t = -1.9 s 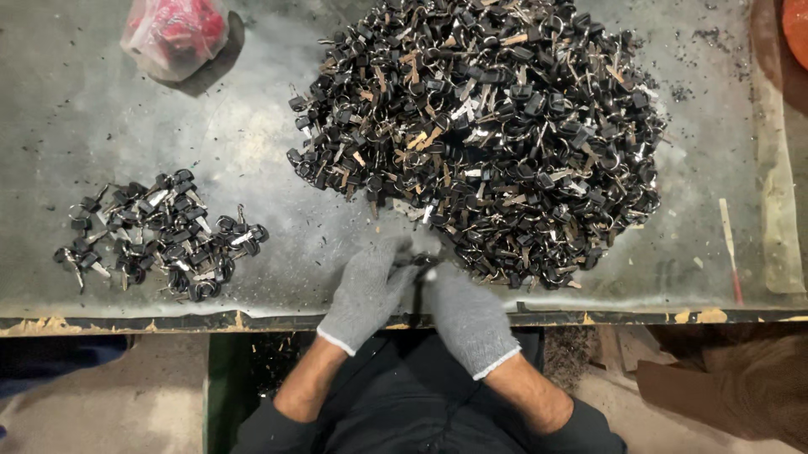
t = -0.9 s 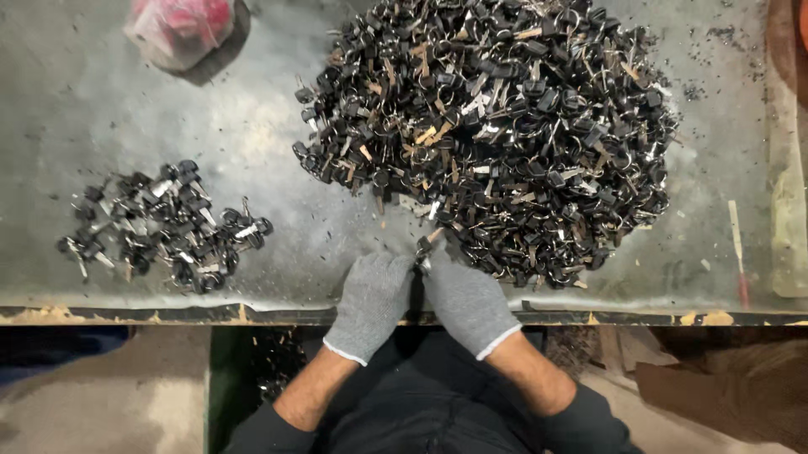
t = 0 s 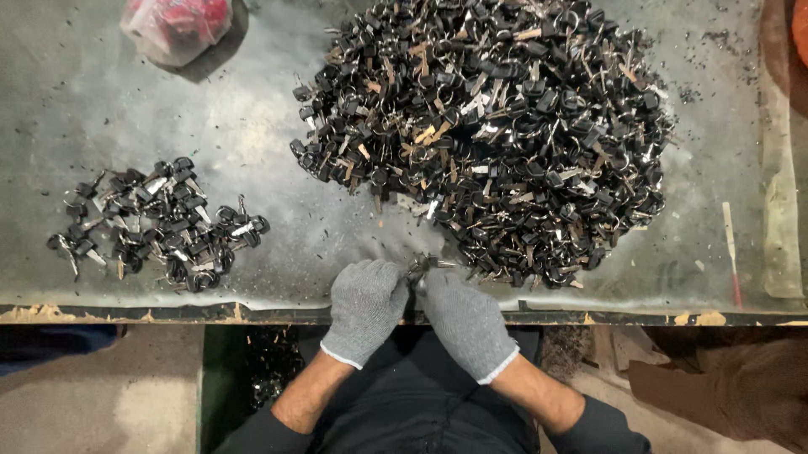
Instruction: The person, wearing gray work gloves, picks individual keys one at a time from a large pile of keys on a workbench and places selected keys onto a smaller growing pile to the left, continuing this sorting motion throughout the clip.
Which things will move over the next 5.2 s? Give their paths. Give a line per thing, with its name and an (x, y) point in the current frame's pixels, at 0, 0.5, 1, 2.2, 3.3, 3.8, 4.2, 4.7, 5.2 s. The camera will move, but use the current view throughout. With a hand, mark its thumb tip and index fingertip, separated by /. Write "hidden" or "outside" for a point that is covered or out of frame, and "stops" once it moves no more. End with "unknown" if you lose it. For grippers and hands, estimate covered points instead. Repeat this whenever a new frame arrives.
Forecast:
black-headed keys on a ring: (424, 265) (415, 260) (429, 290) (424, 259) (250, 207) stops
black-headed keys on a ring: hidden hidden hidden hidden hidden (432, 264) (413, 241) (414, 245) (411, 239)
left hand: (402, 283)/(401, 277) (409, 283)/(401, 288) (422, 273)/(425, 257) (401, 282)/(405, 263) (345, 233)/(333, 216) (423, 274)/(424, 257) (400, 273)/(400, 252) (395, 277)/(403, 255) (398, 271)/(408, 250)
right hand: (428, 288)/(440, 289) (422, 282)/(440, 273) (420, 333)/(430, 310) (430, 279)/(439, 267) (421, 282)/(435, 268) (437, 303)/(443, 294) (424, 285)/(435, 269) (424, 274)/(437, 253) (430, 265)/(438, 249)

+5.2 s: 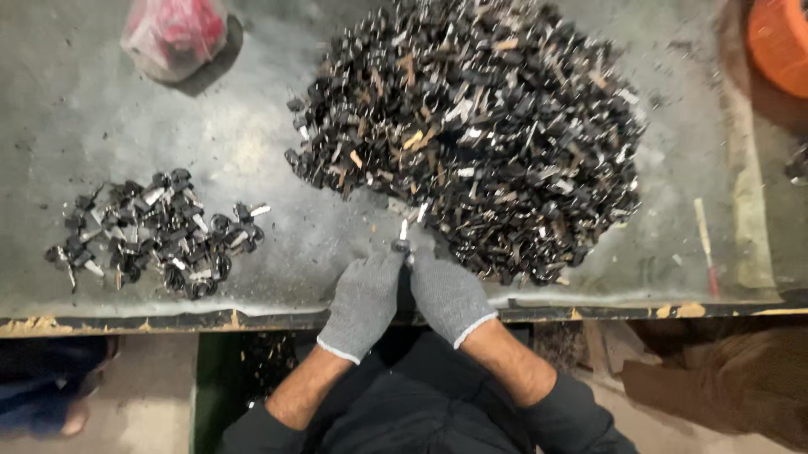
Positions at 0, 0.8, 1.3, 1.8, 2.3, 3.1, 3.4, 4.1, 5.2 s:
black-headed keys on a ring: (401, 245) (409, 254) (410, 248) (406, 267) (403, 261) (391, 255) (408, 250) (409, 254) (392, 252)
left hand: (390, 276)/(399, 255) (390, 277)/(395, 258) (386, 282)/(397, 258) (395, 287)/(391, 283) (383, 273)/(377, 262) (393, 279)/(394, 259) (388, 278)/(391, 261) (388, 277)/(389, 257) (383, 272)/(398, 253)
right hand: (421, 270)/(428, 254) (421, 275)/(423, 239) (409, 290)/(416, 275) (425, 293)/(430, 283) (420, 288)/(431, 278) (424, 288)/(434, 276) (410, 287)/(418, 270) (411, 282)/(427, 268) (406, 293)/(412, 270)

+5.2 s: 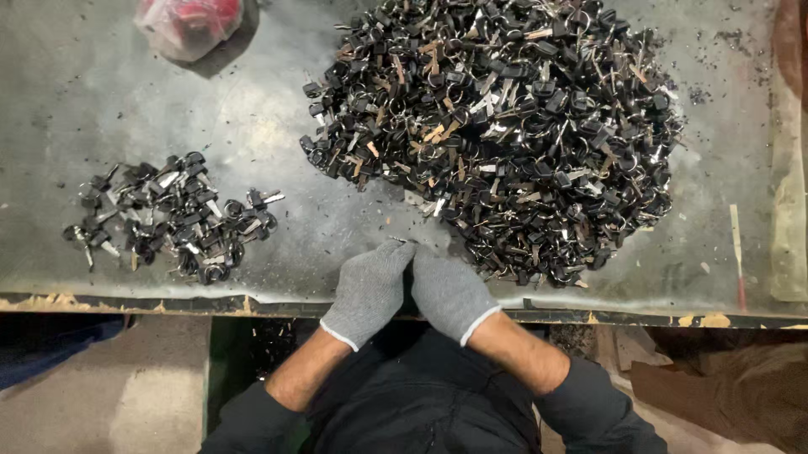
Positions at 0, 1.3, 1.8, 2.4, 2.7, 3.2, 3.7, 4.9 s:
black-headed keys on a ring: (407, 245) (417, 258) (419, 254) (408, 253) (415, 261) (272, 216) stops
left hand: (397, 264)/(413, 246) (401, 270)/(395, 261) (401, 279)/(409, 254) (394, 272)/(399, 260) (396, 277)/(402, 262) (396, 213)/(390, 197) (405, 212)/(389, 189) (397, 274)/(405, 259)
right hand: (419, 286)/(426, 262) (425, 285)/(441, 268) (425, 286)/(431, 277) (415, 264)/(428, 257) (429, 276)/(442, 271) (416, 276)/(429, 246) (423, 292)/(436, 277) (424, 283)/(433, 270)

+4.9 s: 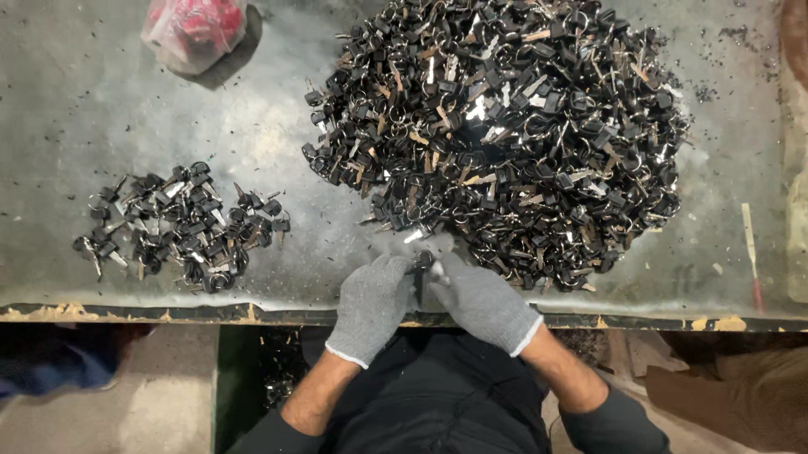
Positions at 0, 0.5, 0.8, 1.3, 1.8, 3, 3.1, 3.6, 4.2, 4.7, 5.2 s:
black-headed keys on a ring: (423, 261) (414, 258) (418, 254) (417, 254) (419, 256) (259, 256) stops
left hand: (402, 281)/(409, 265) (405, 277)/(397, 267) (405, 259)/(403, 237) (410, 275)/(407, 250) (408, 278)/(406, 257) (421, 271)/(422, 254) (416, 278)/(417, 252) (413, 282)/(414, 262) (410, 279)/(413, 265) (408, 282)/(411, 267) (406, 287)/(410, 274)
right hand: (429, 290)/(438, 276) (432, 277)/(444, 273) (428, 307)/(434, 298) (436, 293)/(447, 273) (431, 282)/(444, 277) (436, 297)/(444, 274) (440, 294)/(448, 275) (425, 290)/(431, 271) (440, 273)/(450, 271) (437, 279)/(447, 276) (441, 283)/(445, 277)

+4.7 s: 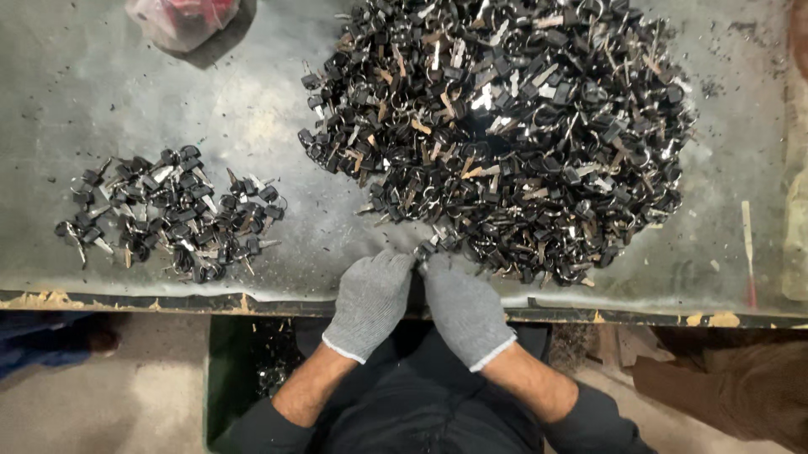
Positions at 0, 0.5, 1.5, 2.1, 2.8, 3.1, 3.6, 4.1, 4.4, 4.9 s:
black-headed keys on a ring: (423, 250) (423, 253) (423, 255) (424, 259) (420, 259) (423, 273) (414, 250) (421, 247) (420, 243) (416, 236)
left hand: (405, 273)/(408, 259) (403, 278)/(407, 266) (398, 282)/(398, 270) (406, 282)/(400, 281) (415, 295)/(405, 281) (425, 258)/(439, 242) (402, 268)/(402, 254) (405, 270)/(409, 248) (401, 267)/(406, 252) (401, 260)/(401, 227)
right hand: (434, 272)/(445, 269) (438, 275)/(442, 269) (438, 289)/(438, 260) (434, 282)/(446, 275) (433, 284)/(442, 257) (419, 311)/(427, 291) (414, 271)/(430, 259) (431, 276)/(440, 262) (431, 267)/(436, 255) (427, 270)/(440, 254)

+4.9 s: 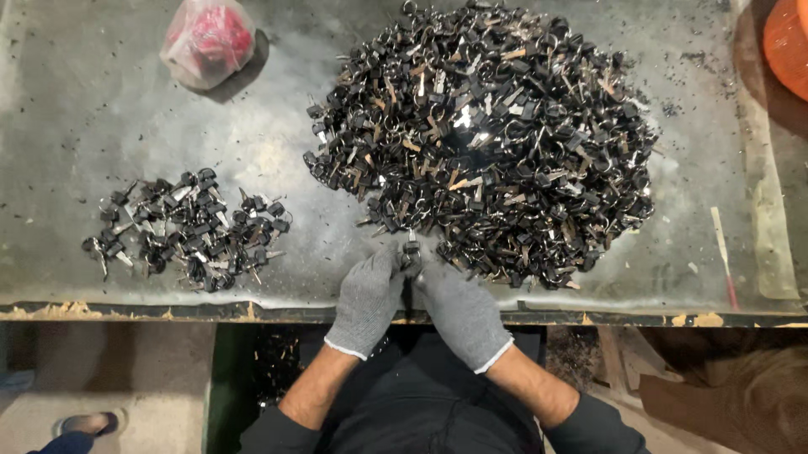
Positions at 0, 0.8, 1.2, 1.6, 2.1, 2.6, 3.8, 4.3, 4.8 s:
black-headed keys on a ring: (412, 252) (416, 271) (417, 271) (383, 266) (268, 254) stops
black-headed keys on a ring: hidden hidden hidden hidden (436, 268) (422, 299) (408, 262) (418, 256) (425, 260)
left hand: (399, 275)/(398, 244) (399, 281)/(393, 279) (404, 293)/(399, 293) (384, 277)/(378, 283) (453, 283)/(440, 254) (405, 310)/(413, 295) (404, 290)/(406, 278) (405, 295)/(408, 269) (408, 290)/(409, 268)
right hand: (423, 284)/(435, 269) (435, 299)/(447, 289) (422, 296)/(434, 281) (428, 301)/(436, 279) (466, 303)/(483, 290) (436, 315)/(434, 273) (425, 295)/(439, 283) (429, 293)/(438, 277) (431, 291)/(441, 278)

